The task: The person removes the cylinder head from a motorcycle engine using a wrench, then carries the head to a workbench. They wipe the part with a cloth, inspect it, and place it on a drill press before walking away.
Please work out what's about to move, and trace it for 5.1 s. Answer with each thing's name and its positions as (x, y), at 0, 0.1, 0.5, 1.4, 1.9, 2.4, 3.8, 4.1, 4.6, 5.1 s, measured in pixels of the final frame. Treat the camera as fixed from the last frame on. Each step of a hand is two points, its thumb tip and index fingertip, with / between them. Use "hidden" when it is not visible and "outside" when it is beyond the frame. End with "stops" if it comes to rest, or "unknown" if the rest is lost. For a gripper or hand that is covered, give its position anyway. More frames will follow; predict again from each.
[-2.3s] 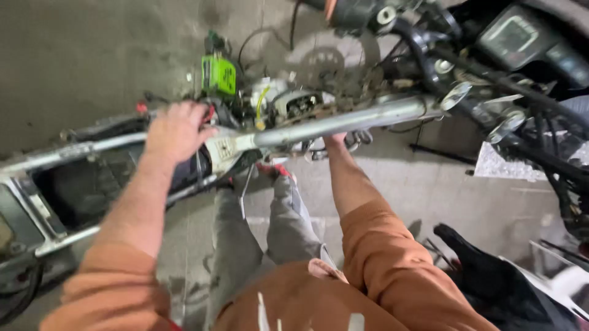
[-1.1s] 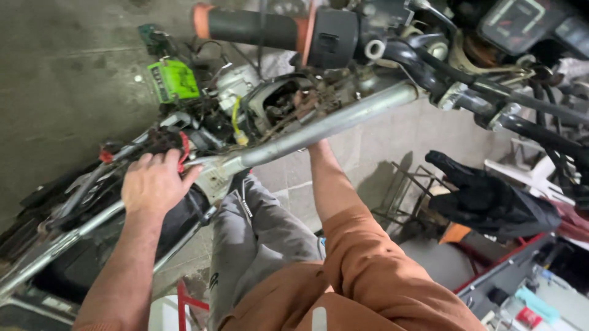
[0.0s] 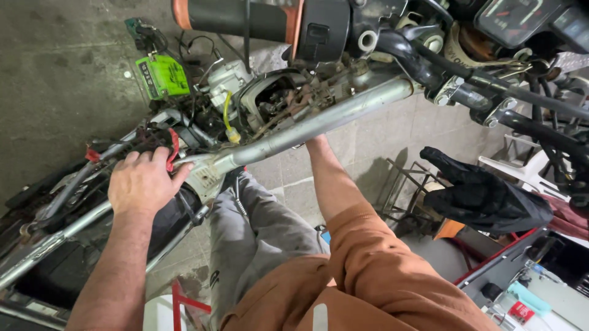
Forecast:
right hand: (313, 93)/(306, 85) (313, 97)/(307, 89) (307, 106)/(302, 97) (320, 129)/(319, 117) (322, 129)/(324, 118) (293, 100)/(300, 90) (280, 114)/(292, 98) (288, 106)/(288, 92) (277, 103)/(285, 99) (279, 103)/(286, 98)

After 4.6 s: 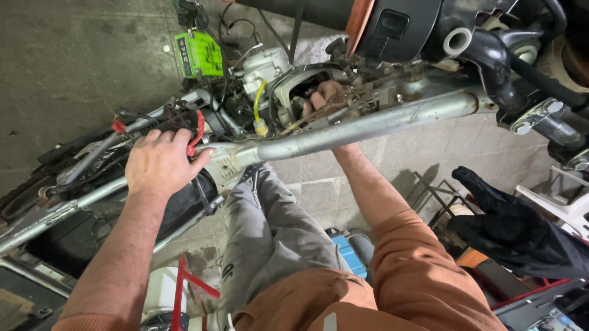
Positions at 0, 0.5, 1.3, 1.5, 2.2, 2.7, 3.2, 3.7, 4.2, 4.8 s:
right hand: (307, 105)/(315, 102) (309, 106)/(317, 100) (305, 108)/(318, 103) (302, 107)/(314, 104) (320, 96)/(325, 92) (325, 111)/(326, 99) (311, 108)/(322, 103) (307, 111)/(324, 96) (308, 105)/(322, 104) (315, 103)/(327, 89)

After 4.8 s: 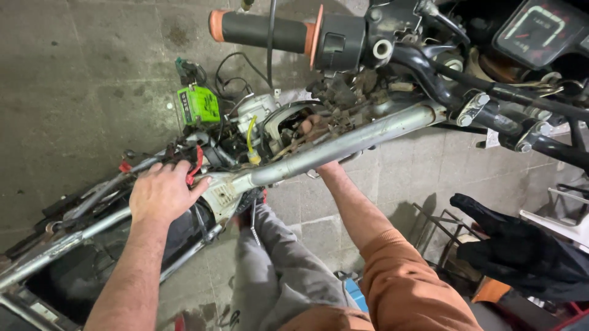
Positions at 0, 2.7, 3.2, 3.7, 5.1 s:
right hand: (296, 133)/(306, 120) (284, 129)/(285, 117) (298, 156)/(305, 150) (302, 166)/(304, 158) (301, 163)/(306, 154)

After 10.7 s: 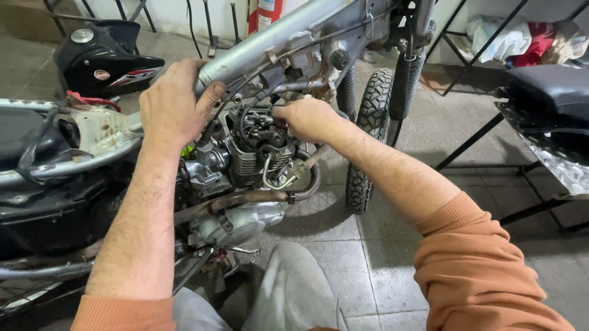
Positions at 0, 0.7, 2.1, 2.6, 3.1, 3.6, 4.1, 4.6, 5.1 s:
right hand: (290, 128)/(284, 120) (282, 129)/(291, 119) (282, 127)/(293, 123) (283, 126)/(295, 126) (283, 128)/(293, 123) (280, 134)/(292, 125) (281, 135)/(285, 116) (281, 136)/(287, 120) (286, 134)/(282, 118)

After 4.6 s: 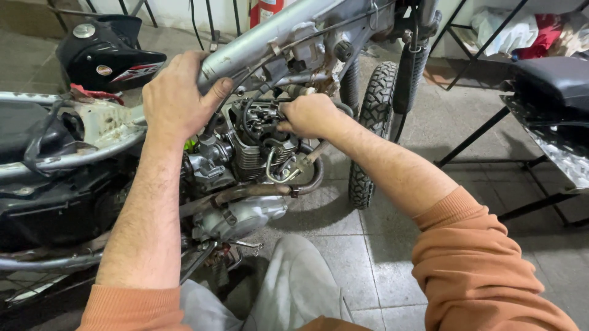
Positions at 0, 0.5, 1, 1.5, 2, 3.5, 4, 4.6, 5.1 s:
long steel bolt: (282, 114) (282, 114) (282, 113) (281, 113) hidden (287, 121) (270, 170) (265, 215) (260, 215)
left hand: (237, 81)/(204, 57) (237, 81)/(205, 56) (238, 84)/(206, 56) (240, 83)/(206, 58) (238, 84)/(206, 57) (229, 87)/(201, 56) (234, 193)/(260, 176) (232, 199)/(256, 186) (225, 200)/(251, 188)
right hand: (283, 130)/(289, 113) (289, 127)/(285, 111) (288, 130)/(284, 117) (286, 128)/(284, 119) (285, 134)/(284, 113) (293, 132)/(290, 120) (275, 179)/(276, 167) (257, 134)/(261, 118) (258, 131)/(257, 117)

